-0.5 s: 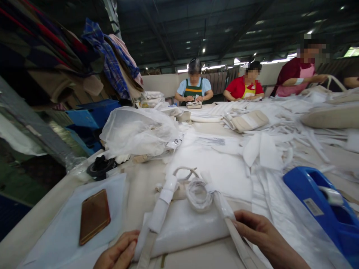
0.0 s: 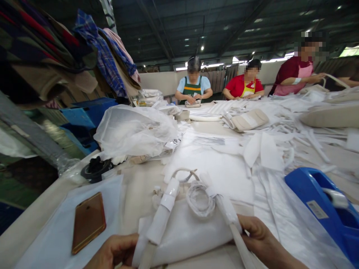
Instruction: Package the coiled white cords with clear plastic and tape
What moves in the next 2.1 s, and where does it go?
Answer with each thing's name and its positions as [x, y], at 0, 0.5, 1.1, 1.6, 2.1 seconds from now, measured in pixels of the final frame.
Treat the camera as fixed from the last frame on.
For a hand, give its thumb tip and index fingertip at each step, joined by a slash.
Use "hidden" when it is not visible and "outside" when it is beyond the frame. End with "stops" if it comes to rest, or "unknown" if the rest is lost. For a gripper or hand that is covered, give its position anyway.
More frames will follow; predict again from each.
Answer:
cream handbag with white wrapping and coiled straps: [188, 232] [186, 225] [193, 228] [191, 236] [192, 240]
right hand: [228, 238]/[229, 244] [225, 232]/[227, 239] [226, 241]/[230, 249] [231, 247]/[230, 256] [249, 258]/[231, 235]

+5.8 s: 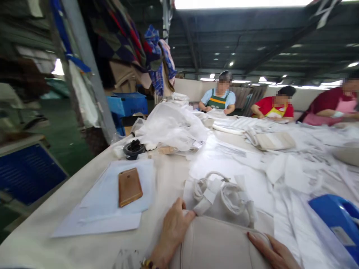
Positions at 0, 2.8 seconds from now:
cream handbag with white wrapping and coiled straps: [218, 232] [224, 194]
left hand: [192, 208]/[187, 207] [232, 186]/[228, 190]
right hand: [249, 227]/[247, 240] [256, 181]/[255, 195]

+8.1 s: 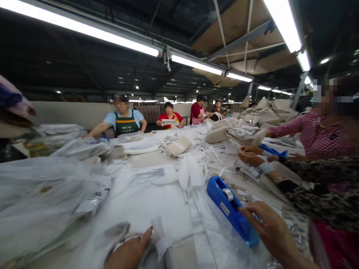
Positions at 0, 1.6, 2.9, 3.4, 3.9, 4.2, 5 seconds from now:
cream handbag with white wrapping and coiled straps: [140, 253] [142, 256] [136, 250] [135, 251] [128, 268] outside outside
right hand: [237, 210]/[239, 213] [159, 245]/[153, 234] [163, 229]/[161, 233] [159, 226]/[162, 226] [157, 228]/[161, 226] [156, 224]/[160, 229] [162, 228]/[161, 233]

